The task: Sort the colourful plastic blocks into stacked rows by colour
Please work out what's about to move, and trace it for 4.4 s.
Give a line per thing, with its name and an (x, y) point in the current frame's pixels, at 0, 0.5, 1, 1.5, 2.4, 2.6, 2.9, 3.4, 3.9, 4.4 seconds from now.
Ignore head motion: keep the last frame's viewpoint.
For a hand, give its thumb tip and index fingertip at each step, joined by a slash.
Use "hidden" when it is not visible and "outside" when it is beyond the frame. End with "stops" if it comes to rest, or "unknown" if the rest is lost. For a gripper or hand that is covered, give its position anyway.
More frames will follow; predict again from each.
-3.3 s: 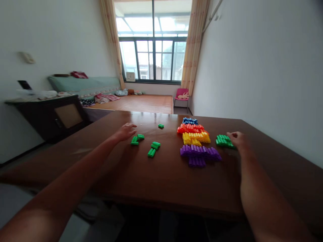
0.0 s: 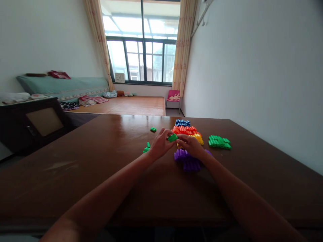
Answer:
green plastic block: (172, 138) (230, 137) hidden hidden hidden hidden hidden hidden hidden hidden
green plastic block: (146, 150) (146, 150) (146, 150) (149, 150) (206, 126) (236, 141) (230, 145) hidden hidden hidden
green plastic block: (153, 130) (153, 130) (153, 130) (153, 130) (153, 130) (153, 130) (153, 130) (153, 130) (174, 127) (212, 127)
left hand: (174, 141)/(172, 135) (159, 137)/(160, 131) (148, 141)/(152, 140) (146, 153)/(152, 149) (164, 143)/(165, 137) (150, 135)/(151, 133) (143, 138)/(144, 136) (151, 133)/(155, 127) (171, 130)/(175, 125) (177, 135)/(181, 127)
right hand: (177, 141)/(174, 140) (229, 133)/(230, 134) (228, 134)/(228, 134) (218, 129)/(216, 127) (209, 129)/(211, 129) (235, 136)/(239, 140) (232, 138)/(233, 142) (231, 132)/(229, 128) (197, 129)/(195, 126) (212, 128)/(212, 129)

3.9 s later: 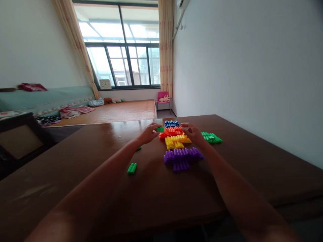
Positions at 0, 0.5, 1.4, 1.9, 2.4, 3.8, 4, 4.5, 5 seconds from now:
green plastic block: (160, 130) (197, 125) hidden hidden hidden hidden hidden hidden hidden
green plastic block: (132, 168) (132, 168) (132, 170) (131, 165) (160, 142) hidden hidden hidden hidden
narrow green plastic block: (138, 149) (138, 149) (138, 149) (138, 149) (138, 149) (140, 148) (139, 148) (159, 144) (217, 136)
left hand: (158, 134)/(162, 128) (164, 137)/(167, 129) (138, 166)/(138, 162) (132, 170)/(136, 163) (160, 143)/(157, 141) (138, 147)/(137, 145) (140, 149)/(142, 147) (160, 146)/(160, 142) (146, 146)/(149, 144)
right hand: (183, 129)/(181, 126) (198, 126)/(198, 127) (209, 127)/(210, 127) (195, 125)/(195, 125) (166, 142)/(166, 138) (221, 129)/(220, 128) (213, 124)/(211, 122) (162, 146)/(163, 143) (216, 134)/(220, 137)

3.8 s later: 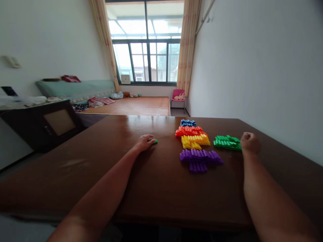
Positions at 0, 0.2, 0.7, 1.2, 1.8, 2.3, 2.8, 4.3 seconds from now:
narrow green plastic block: (155, 142) (155, 141) (178, 140) (240, 141) hidden hidden hidden hidden
left hand: (154, 141)/(153, 138) (156, 142)/(158, 141) (178, 143)/(178, 139) (163, 141)/(165, 139) (156, 142)/(156, 141) stops
right hand: (245, 135)/(244, 133) (237, 128)/(235, 125) (181, 142)/(181, 140) (238, 139)/(242, 143) (253, 140)/(249, 143) (247, 140)/(245, 143) (247, 141)/(245, 144) (239, 138)/(241, 137)

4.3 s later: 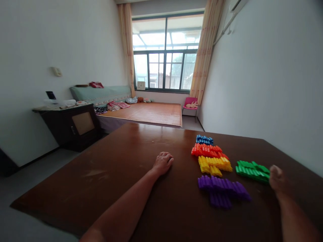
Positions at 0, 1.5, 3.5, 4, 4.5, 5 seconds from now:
bunch of green blocks: (253, 172) (213, 162) (168, 164) stops
bunch of purple blocks: (222, 190) (195, 174) (159, 161) (152, 168) stops
bunch of yellow blocks: (214, 165) (194, 156) (161, 143) (161, 141) (159, 141) (155, 141)
bunch of orange blocks: (207, 152) (207, 152) hidden (178, 164) stops
bunch of blue blocks: (204, 140) (204, 140) (204, 140) (203, 141) (193, 142) (186, 159)
left hand: (172, 158)/(173, 159) (199, 188)/(202, 176) (155, 146)/(155, 144) stops
right hand: (270, 167)/(271, 165) (213, 161)/(215, 157) unknown

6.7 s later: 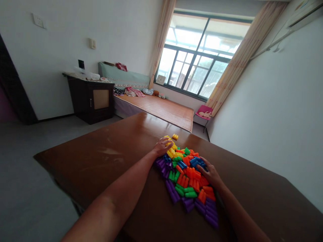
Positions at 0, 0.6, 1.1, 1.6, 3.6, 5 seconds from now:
bunch of green blocks: (182, 184) (182, 184) (182, 184) (182, 184) (204, 189) (204, 186)
bunch of purple blocks: (164, 168) (164, 168) (164, 168) (164, 168) (164, 168) (175, 178)
bunch of yellow blocks: (172, 149) (171, 147) (171, 147) (169, 141) (185, 149) (197, 159)
bunch of orange blocks: (192, 177) (193, 180) (188, 178) (172, 155) (204, 165) (208, 171)
bunch of blue blocks: (197, 163) (194, 154) stops
left hand: (172, 144)/(173, 143) (170, 139)/(172, 141) (174, 144)/(175, 145) (167, 135)/(169, 139) (186, 136)/(184, 139) (222, 217)/(227, 211)
right hand: (199, 167)/(200, 159) (195, 164)/(194, 152) (194, 195)/(198, 172) (171, 151)/(171, 142) (217, 173)/(213, 168) (227, 173)/(217, 171)

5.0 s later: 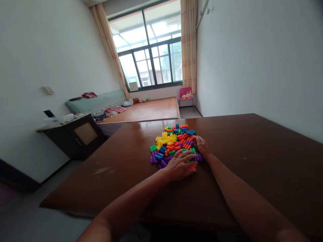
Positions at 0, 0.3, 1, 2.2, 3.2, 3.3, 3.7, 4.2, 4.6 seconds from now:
bunch of green blocks: (186, 155) (184, 161) (182, 152) (176, 163) stops
bunch of yellow blocks: (166, 139) (166, 139) (166, 139) (165, 139) (158, 139) stops
bunch of orange blocks: (179, 144) (179, 144) (179, 144) (178, 144) (169, 152) stops
right hand: (196, 137)/(192, 139) (196, 138)/(193, 139) (197, 136)/(193, 139) (189, 140)/(187, 143) (166, 143)/(164, 138) (165, 142)/(163, 139) (168, 143)/(166, 138) (172, 132)/(172, 138) (170, 137)/(169, 138)

